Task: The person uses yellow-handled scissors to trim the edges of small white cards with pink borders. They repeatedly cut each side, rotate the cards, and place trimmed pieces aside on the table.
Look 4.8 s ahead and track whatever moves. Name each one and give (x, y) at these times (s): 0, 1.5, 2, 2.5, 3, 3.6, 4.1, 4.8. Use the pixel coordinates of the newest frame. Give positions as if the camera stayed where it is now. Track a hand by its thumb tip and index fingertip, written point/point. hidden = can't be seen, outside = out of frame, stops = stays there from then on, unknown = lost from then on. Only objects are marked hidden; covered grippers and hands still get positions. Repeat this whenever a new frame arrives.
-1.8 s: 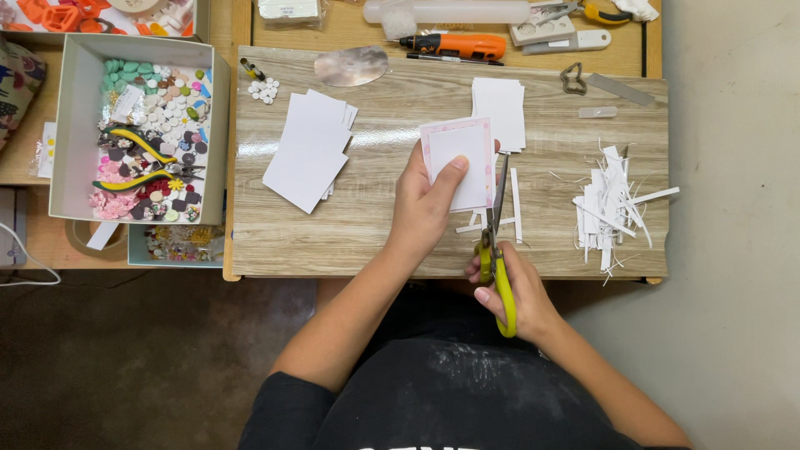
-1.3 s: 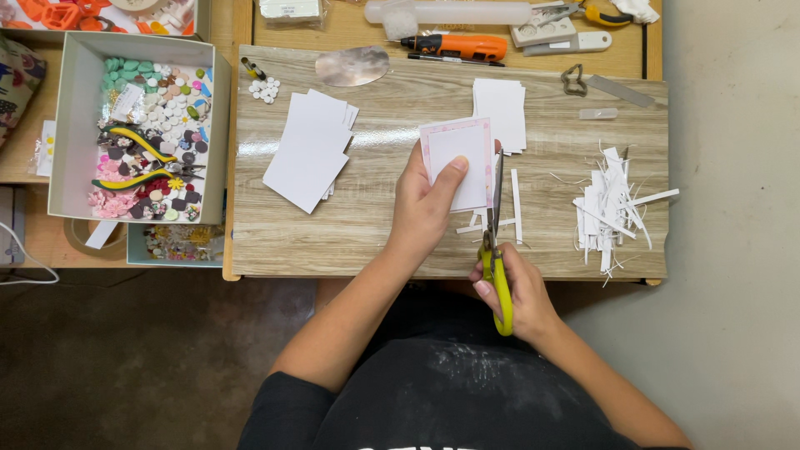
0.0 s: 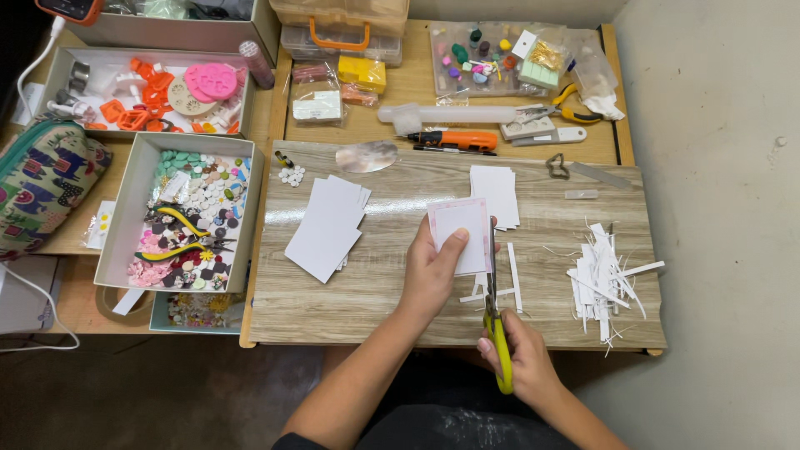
yellow-handled scissors: (491, 310) (490, 307) (492, 302) (495, 302) (513, 290) (566, 240) (557, 241) (492, 298)
pink-bordered printed card: (460, 235) (456, 237) (462, 249) (466, 252) (465, 261) (487, 270) (475, 262) (447, 231)
left hand: (465, 232)/(466, 211) (462, 231)/(462, 213) (468, 242)/(469, 228) (470, 246)/(470, 232) (468, 256)/(468, 243) (456, 253)/(453, 246) (489, 267)/(482, 259) (457, 228)/(456, 212)
right hand: (481, 340)/(491, 339) (478, 336)/(490, 343) (479, 331)/(491, 337) (481, 332)/(490, 335) (494, 324)/(497, 321) (511, 266)/(525, 261) (498, 266)/(513, 263) (488, 344)/(478, 314)

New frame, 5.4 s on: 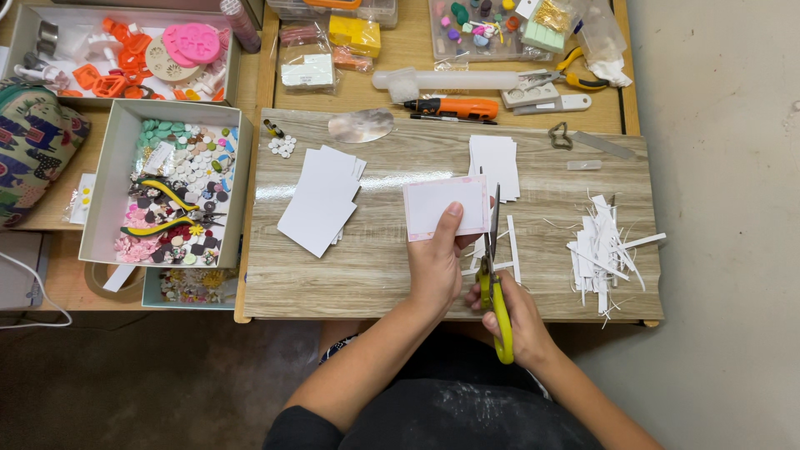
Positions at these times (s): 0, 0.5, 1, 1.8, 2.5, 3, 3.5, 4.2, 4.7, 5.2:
yellow-handled scissors: (490, 269) (489, 268) (488, 268) (488, 269) (487, 268) (490, 267) (490, 266) (508, 249) (431, 219) (466, 196)
pink-bordered printed card: (446, 207) (444, 209) (443, 209) (443, 209) (443, 211) (449, 219) (449, 220) (432, 232) (384, 241) (420, 228)
left hand: (456, 203)/(453, 190) (454, 207)/(450, 193) (454, 205)/(447, 193) (456, 204)/(454, 191) (456, 209)/(454, 193) (457, 216)/(452, 205) (459, 217)/(450, 206) (444, 240)/(442, 225) (400, 255)/(397, 231) (432, 245)/(429, 221)
right hand: (483, 316)/(476, 293) (481, 314)/(478, 293) (476, 308)/(478, 298) (476, 302)/(480, 304) (475, 302)/(483, 306) (478, 300)/(485, 306) (477, 300)/(484, 307) (504, 285)/(516, 288) (423, 255)/(427, 251) (458, 225)/(460, 225)

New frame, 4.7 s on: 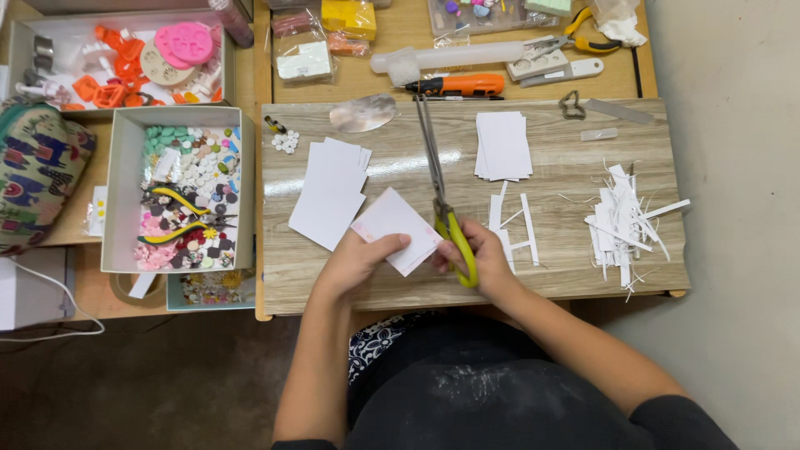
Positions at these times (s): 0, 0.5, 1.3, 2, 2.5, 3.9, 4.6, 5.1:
yellow-handled scissors: (442, 205) (475, 179) (578, 169) (462, 259) (455, 251) stops
pink-bordered printed card: (396, 231) (431, 214) (525, 216) (452, 220) (472, 218) (459, 159) (468, 169) (457, 204)
left hand: (413, 244)/(408, 220) (445, 231)/(440, 207) (537, 231)/(532, 214) (454, 232)/(451, 220) (466, 218)/(492, 209) (448, 156)/(458, 162) (457, 163)/(466, 169) (445, 199)/(453, 199)
right hand: (436, 242)/(440, 238) (470, 208)/(472, 209) (565, 198)/(566, 203) (489, 272)/(492, 242) (492, 224)/(489, 182) (525, 137)/(524, 122) (519, 147)/(542, 108) (471, 209)/(472, 203)

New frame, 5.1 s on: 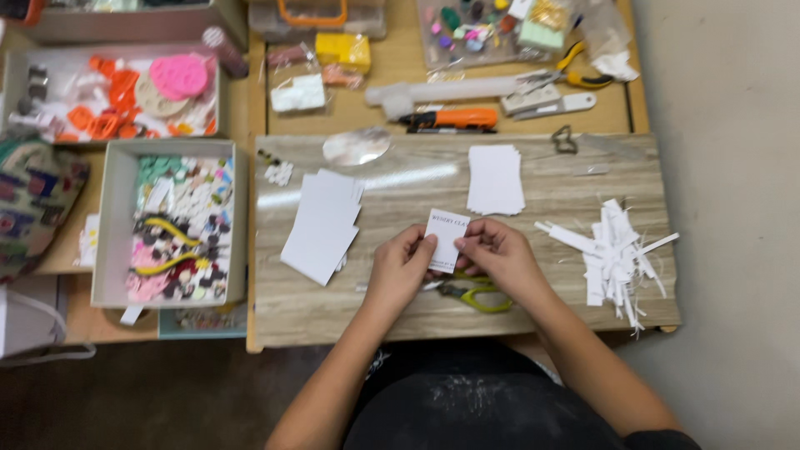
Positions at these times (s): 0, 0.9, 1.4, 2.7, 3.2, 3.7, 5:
yellow-handled scissors: (444, 286) (444, 286) (444, 286) (444, 286) (444, 286) (450, 284) (487, 294)
pink-bordered printed card: (445, 240) (385, 258) (365, 254) (468, 235) (460, 237) (424, 230) (443, 227)
left hand: (432, 238)/(441, 237) (332, 264)/(286, 233) (331, 272)/(298, 249) (456, 237)/(461, 232) (456, 238)/(455, 239) (419, 229)/(419, 232) (439, 225)/(435, 235)
right hand: (459, 244)/(460, 237) (396, 258)/(401, 253) (363, 248)/(366, 246) (481, 237)/(484, 237) (480, 239)/(481, 238) (481, 312)/(471, 278) (486, 355)/(475, 291)

